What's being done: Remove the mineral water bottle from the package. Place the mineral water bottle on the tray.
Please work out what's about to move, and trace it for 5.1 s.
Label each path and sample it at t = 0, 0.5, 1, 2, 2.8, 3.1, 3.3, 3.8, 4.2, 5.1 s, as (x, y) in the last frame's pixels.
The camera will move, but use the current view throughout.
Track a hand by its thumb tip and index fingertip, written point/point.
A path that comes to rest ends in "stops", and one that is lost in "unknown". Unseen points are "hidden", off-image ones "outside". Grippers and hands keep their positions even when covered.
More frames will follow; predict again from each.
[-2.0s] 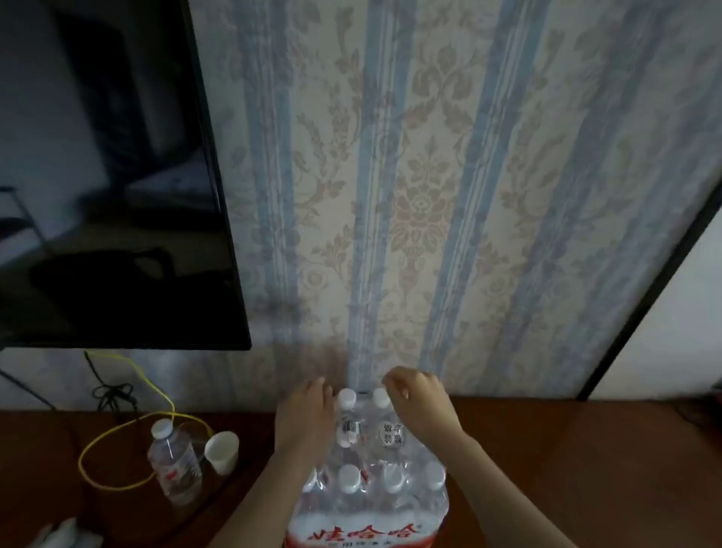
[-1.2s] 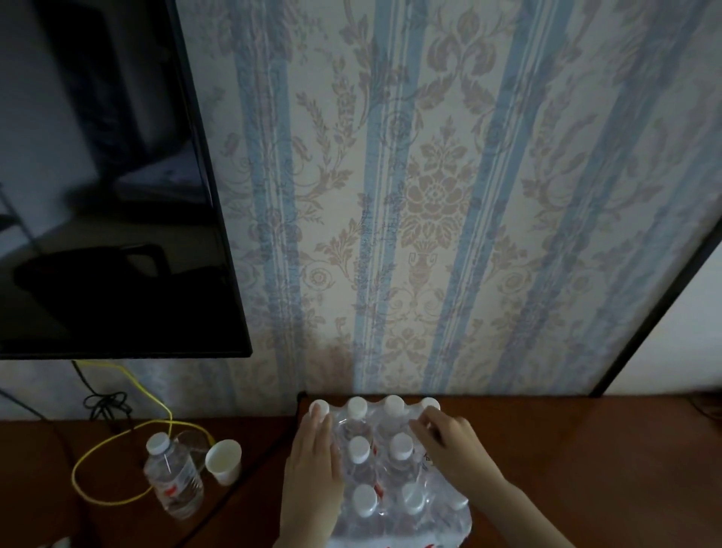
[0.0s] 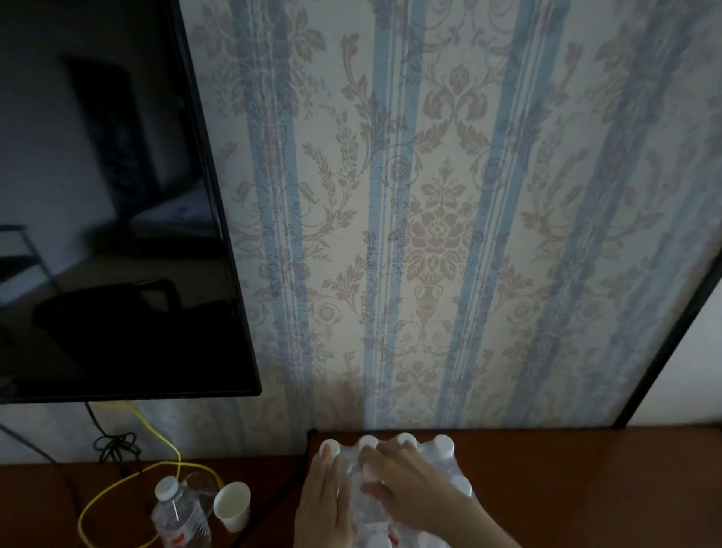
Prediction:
clear water bottle with white cap and red-white label: (370, 497) (390, 428) (371, 408) (358, 415) (351, 403) (367, 402) (421, 407) outside outside outside
clear water bottle with white cap and red-white label: (416, 513) (416, 513) (416, 513) (414, 503) (452, 419) (456, 439) (524, 456) outside outside outside
left hand: (354, 475)/(346, 454) (421, 461)/(378, 396) (396, 398)/(375, 382) (382, 409)/(363, 396) (368, 388)/(360, 387) (387, 381)/(375, 382) (442, 386)/(428, 386) outside outside outside
right hand: (364, 477)/(362, 451) (384, 360)/(388, 357) (406, 335)/(406, 326) (402, 476)/(415, 457) (481, 309)/(459, 332) (489, 313)/(461, 341) (552, 320)/(527, 336) outside outside outside

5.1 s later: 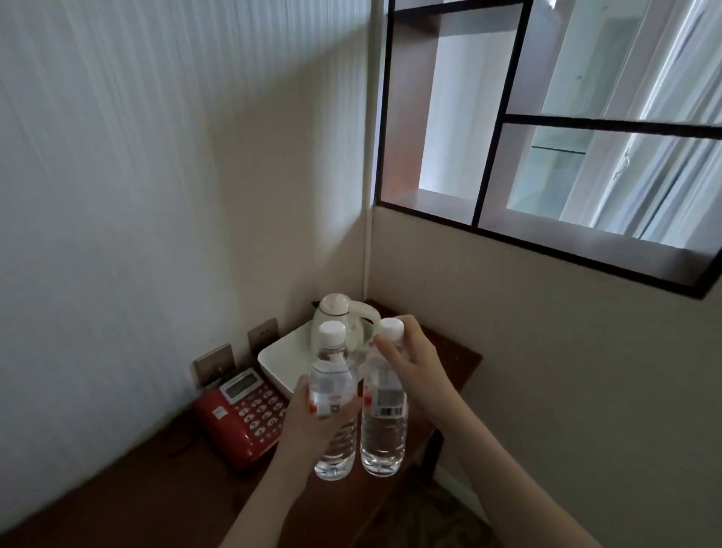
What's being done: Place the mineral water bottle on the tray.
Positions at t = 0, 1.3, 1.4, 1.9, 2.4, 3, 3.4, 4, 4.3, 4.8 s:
clear water bottle with white cap and red-white label: (333, 403) (360, 393) (360, 394) (364, 391) (370, 388) (322, 325) (292, 340) (281, 339) stops
clear water bottle with white cap and red-white label: (385, 401) (380, 370) (380, 370) (383, 370) (384, 372) (345, 311) (311, 324) (300, 327) stops
left hand: (363, 400)/(333, 370) (373, 384)/(356, 381) (375, 385)/(351, 380) (384, 384)/(323, 369) (360, 372)/(357, 363) (318, 302)/(309, 301) (289, 321)/(280, 316) (271, 321)/(262, 308) (259, 326)/(257, 326) (268, 326)/(266, 308)
right hand: (375, 336)/(378, 332) (366, 359)/(365, 350) (366, 362)/(364, 351) (371, 367)/(358, 348) (369, 357)/(364, 348) (329, 294)/(336, 284) (298, 309)/(298, 301) (284, 312)/(289, 304) (278, 311)/(298, 305) (290, 311)/(285, 307)

